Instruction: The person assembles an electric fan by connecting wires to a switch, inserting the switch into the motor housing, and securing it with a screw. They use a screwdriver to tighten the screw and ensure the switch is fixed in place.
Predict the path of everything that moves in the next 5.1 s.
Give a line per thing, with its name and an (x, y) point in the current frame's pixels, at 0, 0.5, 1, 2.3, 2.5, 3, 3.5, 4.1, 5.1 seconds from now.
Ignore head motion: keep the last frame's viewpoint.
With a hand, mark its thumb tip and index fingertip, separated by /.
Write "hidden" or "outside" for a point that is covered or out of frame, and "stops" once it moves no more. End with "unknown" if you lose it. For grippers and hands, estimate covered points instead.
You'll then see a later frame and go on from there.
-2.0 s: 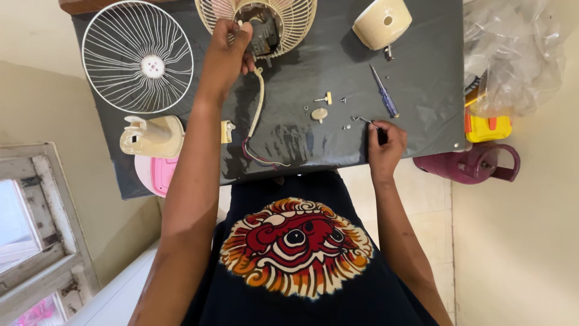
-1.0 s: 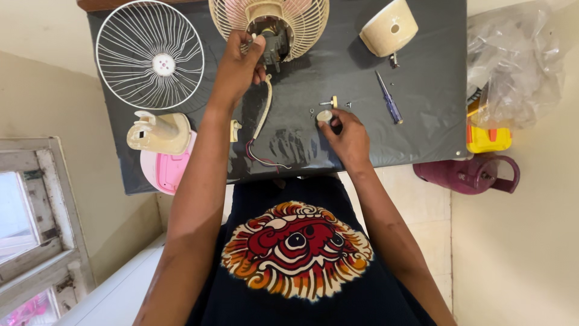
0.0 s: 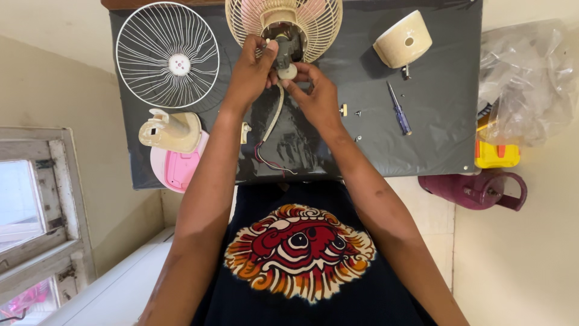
fan motor with cream rear guard and cable: (284, 29) (283, 29) (282, 26) (281, 30) (280, 31) (281, 32) (282, 32) (274, 32) (269, 67)
small round cream gear: (287, 71) (287, 70) (289, 65) (288, 80) (287, 78) (287, 77) (290, 77) (289, 67) (282, 82)
left hand: (274, 42)/(271, 50) (274, 43)/(269, 49) (274, 43)/(270, 49) (274, 44)/(269, 50) (274, 45)/(268, 51) (277, 46)/(270, 51) (278, 49)/(270, 54) (275, 48)/(262, 54) (265, 50)/(268, 65)
right hand: (285, 82)/(293, 65) (285, 81)/(292, 65) (282, 75)/(295, 60) (294, 72)/(289, 83) (294, 67)/(292, 80) (297, 69)/(295, 84) (301, 66)/(298, 85) (300, 66)/(297, 74) (291, 79)/(287, 74)

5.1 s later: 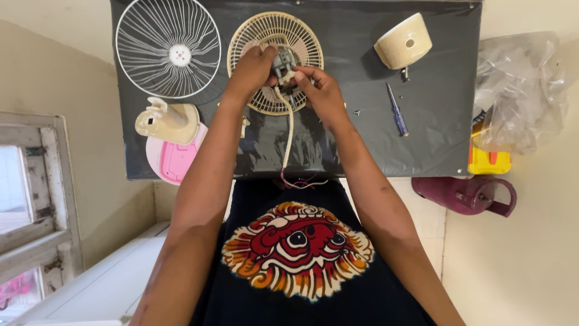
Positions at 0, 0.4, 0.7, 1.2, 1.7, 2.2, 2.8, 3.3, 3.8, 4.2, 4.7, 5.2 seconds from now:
fan motor with cream rear guard and cable: (276, 62) (277, 61) (275, 62) (274, 61) (274, 61) (275, 60) (275, 61) (276, 60) (286, 62) (287, 64) (293, 64) (298, 64)
small round cream gear: (288, 77) (292, 69) (289, 67) (287, 64) (289, 64) (290, 62) (291, 63) (304, 62) stops
thin curved metal link: hidden hidden hidden (312, 72) (307, 77) (304, 78) (306, 77) (348, 70) (339, 80) (344, 83) (327, 72) (318, 77)
left hand: (273, 44)/(275, 59) (290, 73)/(271, 66) (273, 47)/(268, 64) (265, 45)/(268, 63) (267, 47)/(269, 62) (267, 47)/(270, 62) (268, 47)/(271, 63) (263, 52)/(265, 71) (319, 99)/(298, 101) (315, 93)/(308, 92) (295, 101)/(289, 90) (293, 98)/(287, 90)
right hand: (298, 75)/(293, 69) (305, 66)/(292, 61) (302, 65)/(293, 61) (294, 65)/(296, 58) (289, 72)/(297, 55) (283, 79)/(296, 60) (283, 84)/(299, 53) (345, 72)/(360, 49) (347, 73)/(336, 64) (349, 79)/(345, 74) (329, 75)/(324, 72) (321, 77)/(316, 73)

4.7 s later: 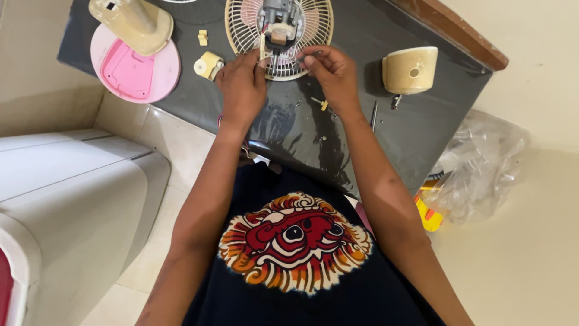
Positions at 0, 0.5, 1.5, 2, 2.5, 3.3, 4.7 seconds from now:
fan motor with cream rear guard and cable: (279, 27) (284, 30) (302, 41) stops
thin curved metal link: (308, 54) (298, 54) (306, 51) (306, 52) (302, 52) (301, 54) (281, 121)
cream plastic switch housing: (208, 66) (208, 66) (208, 66) (222, 62) (234, 71) (240, 78) (245, 119)
left hand: (261, 66)/(261, 51) (260, 62)/(258, 50) (275, 65)/(272, 64) (229, 81)/(229, 45) (233, 78)/(224, 50) (234, 83)/(232, 63) (239, 128)/(239, 112)
right hand: (309, 58)/(305, 51) (300, 56)/(297, 49) (304, 53)/(302, 46) (305, 53)/(303, 46) (301, 54)/(299, 48) (299, 57)/(297, 50) (259, 129)/(274, 129)

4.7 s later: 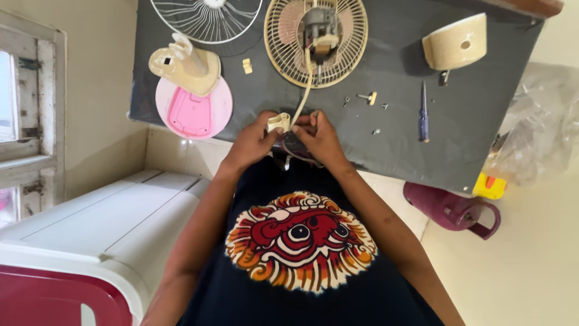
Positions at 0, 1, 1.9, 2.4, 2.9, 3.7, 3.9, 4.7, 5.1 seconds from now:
thin curved metal link: (315, 115) hidden (385, 130) (380, 133) hidden hidden hidden (408, 132) (392, 132)
cream plastic switch housing: (279, 123) (315, 149) (345, 174) (340, 171) (331, 160) (313, 134) (313, 135) (345, 165) (346, 163)
left hand: (280, 131)/(276, 117) (317, 153)/(319, 146) (346, 183)/(351, 169) (340, 177)/(347, 162) (334, 168)/(336, 158) (302, 135)/(318, 132) (303, 136)/(317, 132) (341, 171)/(340, 161) (348, 171)/(344, 161)
right hand: (296, 128)/(311, 125) (342, 147)/(353, 149) (370, 130)/(378, 138) (364, 137)/(373, 143) (377, 128)/(382, 137) (378, 147)/(386, 151) (380, 147)/(387, 151) (392, 139)/(398, 142) (372, 141)/(382, 142)

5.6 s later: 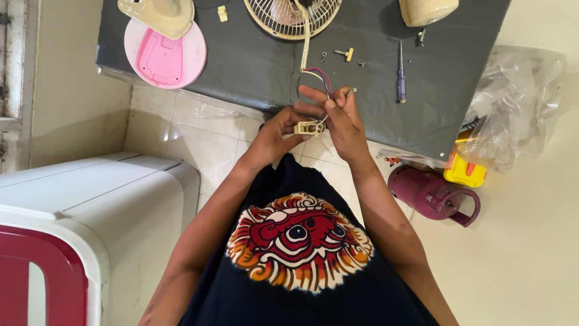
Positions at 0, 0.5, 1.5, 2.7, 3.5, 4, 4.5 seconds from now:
thin curved metal link: (351, 91) (353, 87) (358, 79) (356, 98) stops
cream plastic switch housing: (308, 128) (306, 132) (314, 110) (310, 108) (328, 133) (335, 145) (348, 141)
left hand: (307, 136)/(304, 126) (309, 140)/(309, 126) (313, 119)/(316, 89) (301, 85)/(318, 85) (310, 134)/(309, 137) (315, 144)/(310, 142) (315, 135)/(323, 145)
right hand: (331, 102)/(338, 105) (322, 100)/(330, 103) (323, 90)/(345, 93) (309, 125)/(318, 98) (307, 131)/(309, 114) (332, 116)/(320, 122) (344, 113)/(336, 104)

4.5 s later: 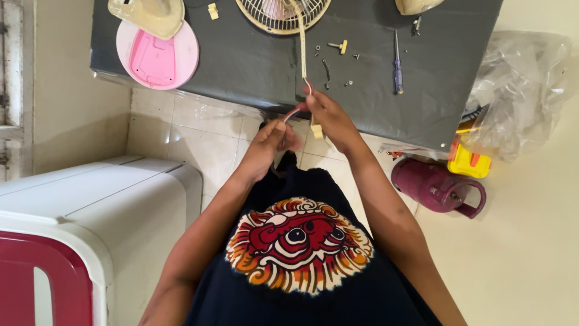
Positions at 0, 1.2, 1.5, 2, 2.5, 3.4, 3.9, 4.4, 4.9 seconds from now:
cream plastic switch housing: (317, 129) (307, 135) (308, 128) (310, 125) (313, 123) (307, 124) (304, 128) (301, 112) (290, 99)
left hand: (281, 124)/(291, 134) (304, 126)/(312, 120) (306, 121)/(315, 113) (315, 116)/(312, 105) (314, 106)/(311, 114) (312, 105)/(300, 109) (305, 107)/(297, 113) (293, 97)/(299, 102) (280, 90)/(283, 100)
right hand: (309, 100)/(304, 92) (300, 141)/(318, 101) (301, 136)/(315, 103) (303, 133)/(308, 103) (308, 130)/(316, 107) (304, 134)/(312, 103) (313, 118)/(317, 93) (313, 106)/(320, 100) (297, 116)/(298, 113)

